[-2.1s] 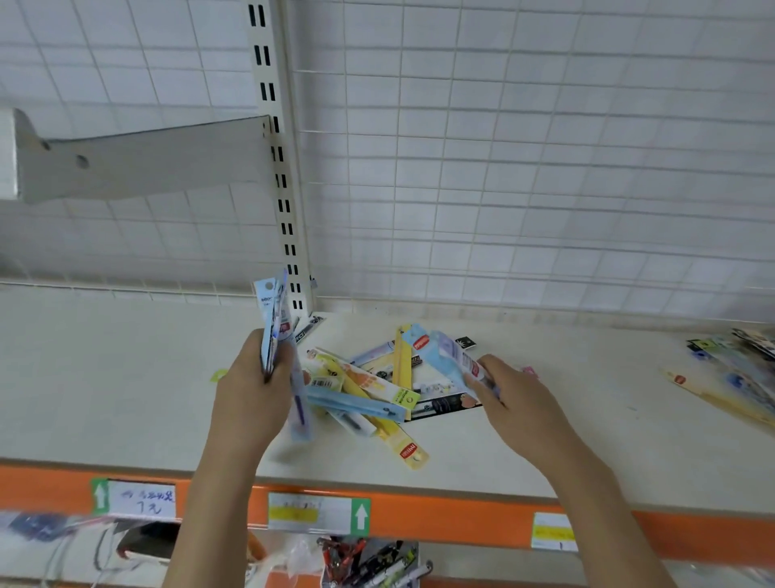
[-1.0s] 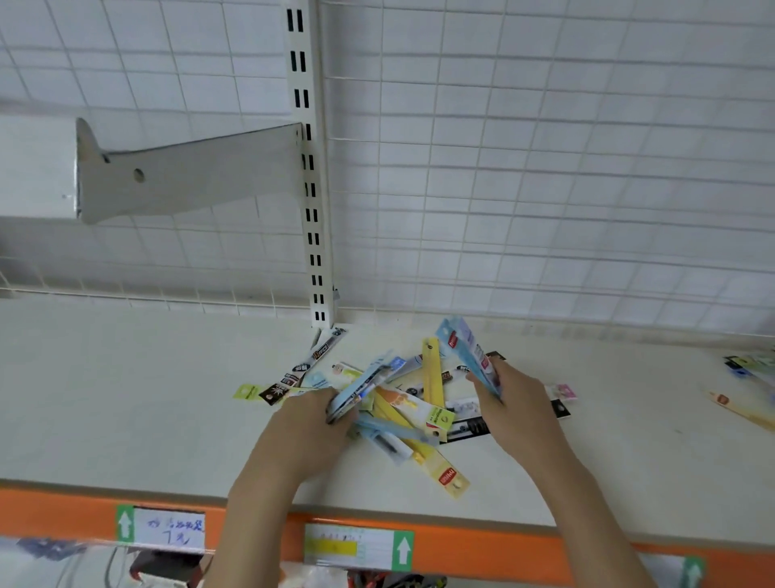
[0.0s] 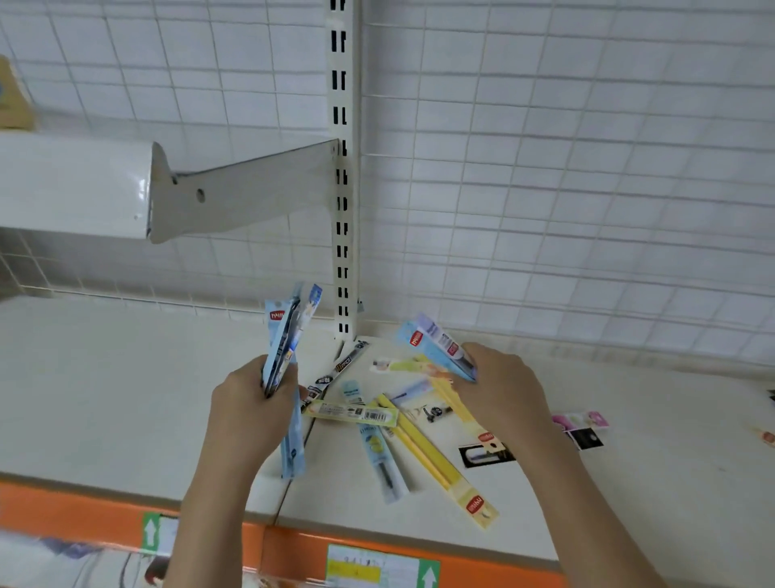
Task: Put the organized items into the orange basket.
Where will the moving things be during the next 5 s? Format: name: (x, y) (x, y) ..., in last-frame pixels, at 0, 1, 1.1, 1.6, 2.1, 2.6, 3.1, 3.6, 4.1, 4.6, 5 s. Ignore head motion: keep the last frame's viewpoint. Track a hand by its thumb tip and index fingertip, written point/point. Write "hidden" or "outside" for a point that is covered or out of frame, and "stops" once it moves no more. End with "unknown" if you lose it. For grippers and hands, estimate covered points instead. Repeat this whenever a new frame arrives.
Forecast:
bunch of blue pen refill packs: (286, 349) (308, 346) (306, 342) (357, 344) (341, 338) (275, 336) (282, 337) (316, 373) (344, 375) (245, 355) (273, 366)
bunch of blue refill packs with red logos: (441, 349) (458, 345) (464, 345) (530, 360) (504, 367) (433, 367) (474, 336) (484, 371) (507, 387) (410, 410) (434, 383)
white and orange refill pack with green tab: (412, 366) (463, 315) (470, 317) hidden hidden hidden hidden hidden hidden hidden hidden
black and white refill pack: (338, 369) (338, 369) (338, 369) (352, 360) (363, 354) (276, 423) hidden hidden hidden hidden hidden
yellow refill pack: (461, 410) (461, 410) (461, 410) (461, 410) (461, 410) (474, 389) (486, 369) (502, 410) hidden hidden hidden
pale yellow-green refill pack with barcode: (351, 413) (351, 413) (351, 413) (351, 413) (351, 413) (351, 413) (351, 413) (351, 413) (329, 429) hidden hidden
long yellow refill pack with red logo: (436, 461) (436, 461) (436, 461) (436, 461) (436, 461) (436, 461) (436, 461) (436, 461) (436, 461) (436, 461) (470, 454)
left hand: (283, 360)/(286, 387) (313, 363)/(301, 393) (326, 364)/(297, 386) (343, 373)/(332, 371) (322, 358)/(320, 376) (280, 369)/(267, 358) (277, 363)/(280, 377) (320, 397)/(318, 411) (343, 398)/(327, 423) (239, 398)/(198, 332) (260, 397)/(259, 411)
right hand: (455, 373)/(458, 370) (443, 366)/(463, 359) (456, 364)/(470, 363) (530, 378)/(528, 379) (498, 380)/(503, 385) (448, 381)/(459, 383) (469, 344)/(492, 371) (484, 400)/(501, 361) (508, 409)/(523, 428) (411, 432)/(425, 438) (440, 414)/(444, 418)

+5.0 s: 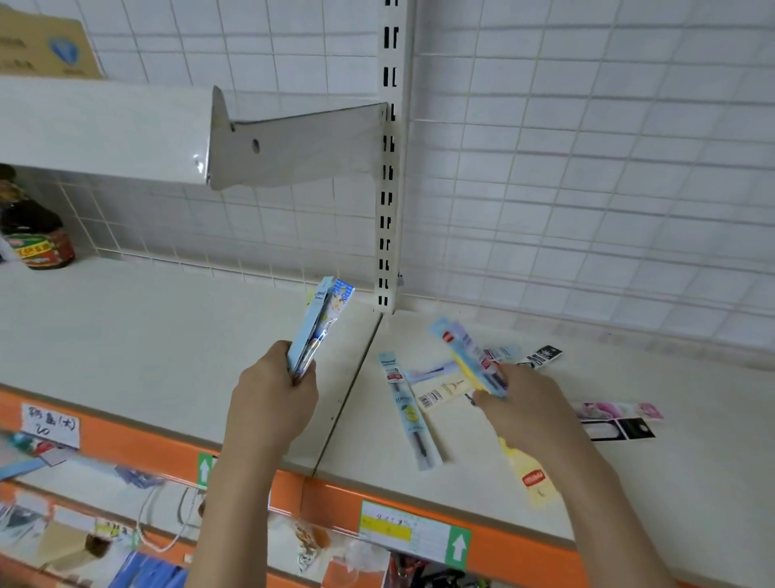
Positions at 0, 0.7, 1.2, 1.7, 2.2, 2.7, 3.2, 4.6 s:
bunch of blue pen refill packs: (315, 331) (423, 361) (435, 303) (481, 340) (437, 300) (462, 363) (504, 319) (518, 354)
bunch of blue refill packs with red logos: (473, 359) (616, 356) (632, 378) (692, 399) (638, 388) (654, 391) (731, 409) (647, 408)
long yellow refill pack with red logo: (506, 434) (604, 412) (638, 423) hidden hidden hidden hidden hidden
lavender and blue refill pack: (442, 371) (442, 371) (442, 371) (442, 371) (460, 306) hidden hidden hidden
pink floral refill pack: (612, 411) (612, 411) (612, 411) (612, 411) (612, 411) (612, 411) (612, 411) (564, 363)
left hand: (302, 359)/(301, 372) (427, 399)/(393, 390) (421, 331)/(416, 339) (479, 359)/(450, 360) (422, 321)/(413, 318) (450, 392)/(431, 381) (482, 344)/(474, 340) (495, 380)/(489, 390)
right hand: (478, 390)/(482, 395) (585, 377)/(628, 414) (610, 403)/(628, 420) (665, 414)/(703, 460) (627, 413)/(644, 440) (648, 419)/(671, 448) (715, 439)/(749, 474) (639, 430)/(673, 462)

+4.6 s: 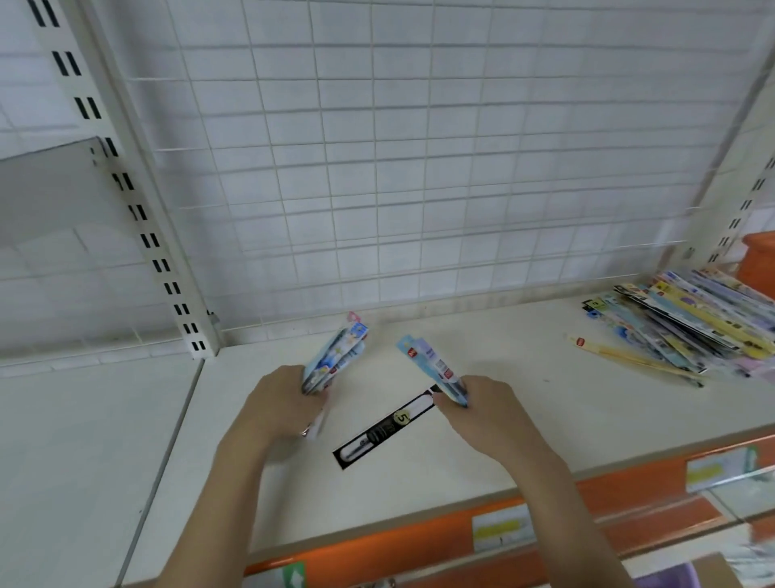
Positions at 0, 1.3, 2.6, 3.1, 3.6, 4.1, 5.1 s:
bunch of blue pen refill packs: (331, 360) (506, 320) (755, 287) outside outside outside outside
bunch of blue refill packs with red logos: (436, 371) (542, 306) (746, 215) (727, 273) (678, 317) (641, 329) (641, 329)
pink floral refill pack: (334, 370) (440, 274) hidden hidden hidden hidden hidden
black refill pack with number 5: (391, 426) (615, 323) outside hidden hidden hidden hidden
left hand: (318, 392)/(310, 406) (535, 329)/(544, 341) (767, 296)/outside outside outside outside outside
right hand: (436, 392)/(458, 410) (611, 332)/(640, 340) outside outside outside outside outside

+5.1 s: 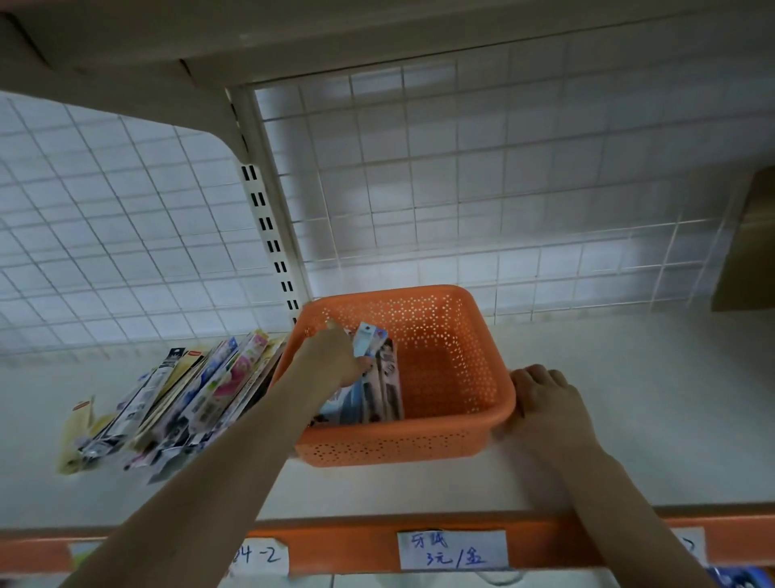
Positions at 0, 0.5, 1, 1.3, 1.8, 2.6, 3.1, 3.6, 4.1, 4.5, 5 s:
bunch of black and yellow refill packs: (139, 406) (139, 406) (139, 406) (139, 406) (139, 406) (116, 406) (112, 395) (95, 393) (94, 350) (165, 343) (176, 358)
bunch of purple and pink refill packs: (228, 388) (228, 388) (228, 388) (228, 388) (228, 388) (232, 391) (243, 384) (242, 364) (272, 306) (389, 282) (404, 348)
left hand: (370, 357)/(327, 321) (346, 324)/(338, 314) (128, 415)/(127, 429) (34, 433)/(38, 434) (106, 377)/(115, 370) (139, 415)/(113, 411) (117, 405)/(105, 392) (102, 404)/(97, 390) (105, 365)/(97, 345) (178, 363)/(166, 343) (192, 382)/(179, 357)
right hand: (509, 399)/(511, 400) (522, 327)/(510, 320) (225, 350)/(225, 344) (160, 387)/(164, 386) (218, 377)/(224, 380) (200, 384)/(259, 351) (224, 383)/(267, 349) (228, 382)/(260, 343) (249, 308)/(278, 298) (367, 279)/(395, 261) (382, 373)/(414, 322)

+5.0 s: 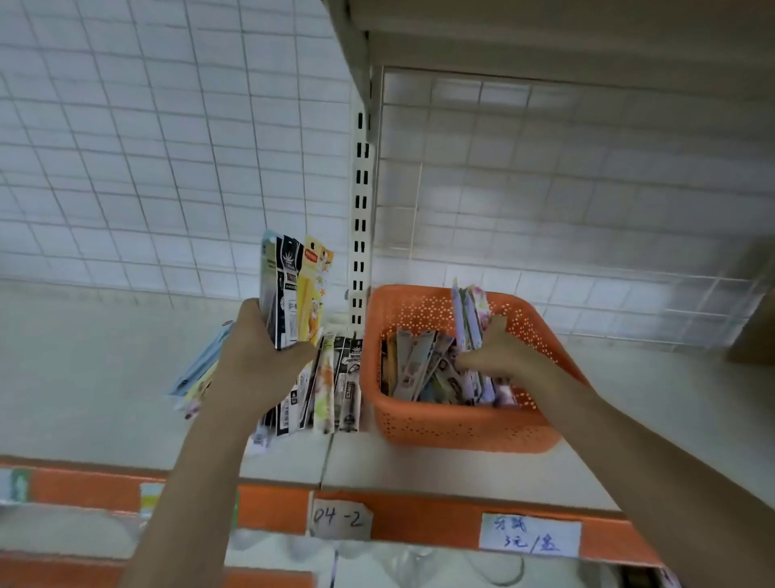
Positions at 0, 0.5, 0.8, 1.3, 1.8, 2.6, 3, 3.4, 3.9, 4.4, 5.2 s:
bunch of black and yellow refill packs: (291, 315) (377, 270) (421, 303) (427, 364) (417, 366) stops
bunch of purple and pink refill packs: (476, 346) (481, 374) stops
bunch of yellow and pink refill packs: (206, 370) (206, 370) (206, 370) (206, 370) (206, 370) (206, 370) (206, 370) (206, 370) (215, 361) (214, 359) (155, 340)
bunch of lavender, black and cream refill packs: (337, 384) (337, 384) (337, 384) (337, 384) (337, 384) (337, 384) (337, 384) (337, 384) (337, 384) (337, 384) (316, 377)
left hand: (307, 341)/(292, 314) (389, 296)/(371, 269) (443, 309)/(403, 262) (461, 369)/(421, 305) (459, 320)/(433, 298) (115, 370)/(109, 362) (158, 354)/(153, 355) (261, 356)/(224, 317) (230, 361)/(215, 347) (230, 374)/(210, 358) (157, 357)/(162, 336)
right hand: (456, 366)/(483, 324) (549, 322)/(548, 311) (592, 406)/(584, 410) (592, 403)/(582, 403) (605, 337)/(596, 324) (271, 335)/(271, 334) (315, 368)/(315, 371) (307, 362)/(331, 357) (297, 353)/(328, 344) (310, 359)/(336, 348) (274, 375)/(321, 355)

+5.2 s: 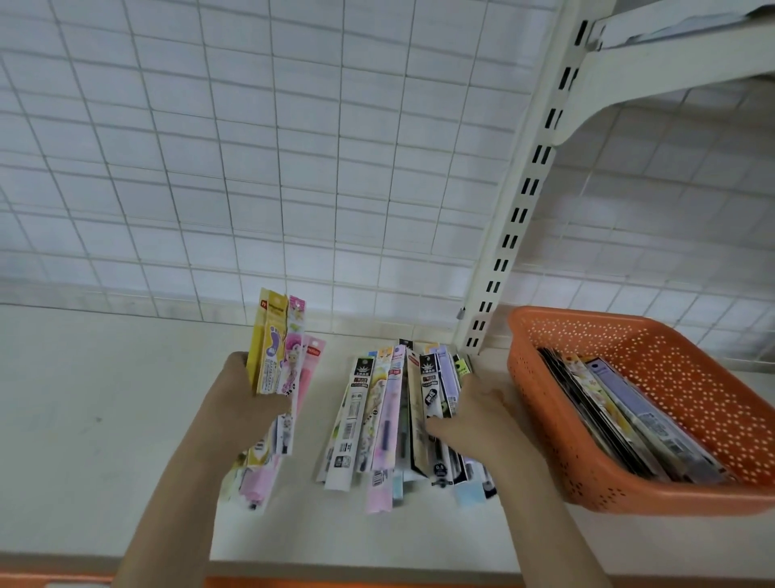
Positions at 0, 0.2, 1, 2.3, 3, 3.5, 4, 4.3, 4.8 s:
bunch of yellow and pink refill packs: (276, 382) (275, 380) (262, 395) (385, 358) (533, 324) (613, 362) (578, 390) stops
bunch of lavender, black and cream refill packs: (448, 415) (444, 413) (456, 421) (626, 368) (606, 402) stops
left hand: (282, 404)/(277, 374) (285, 400)/(276, 372) (271, 417)/(258, 373) (400, 390)/(384, 348) (556, 357)/(537, 313) (651, 362)/(605, 280) (618, 424)/(575, 347) (636, 411)/(589, 371) (583, 379)/(547, 361)
right hand: (422, 423)/(458, 392) (421, 422)/(454, 386) (431, 425)/(460, 373) (614, 375)/(638, 326) (772, 382)/(750, 377) (739, 471)/(734, 463) (741, 465)/(725, 460) outside/(767, 433) (718, 380)/(696, 375)

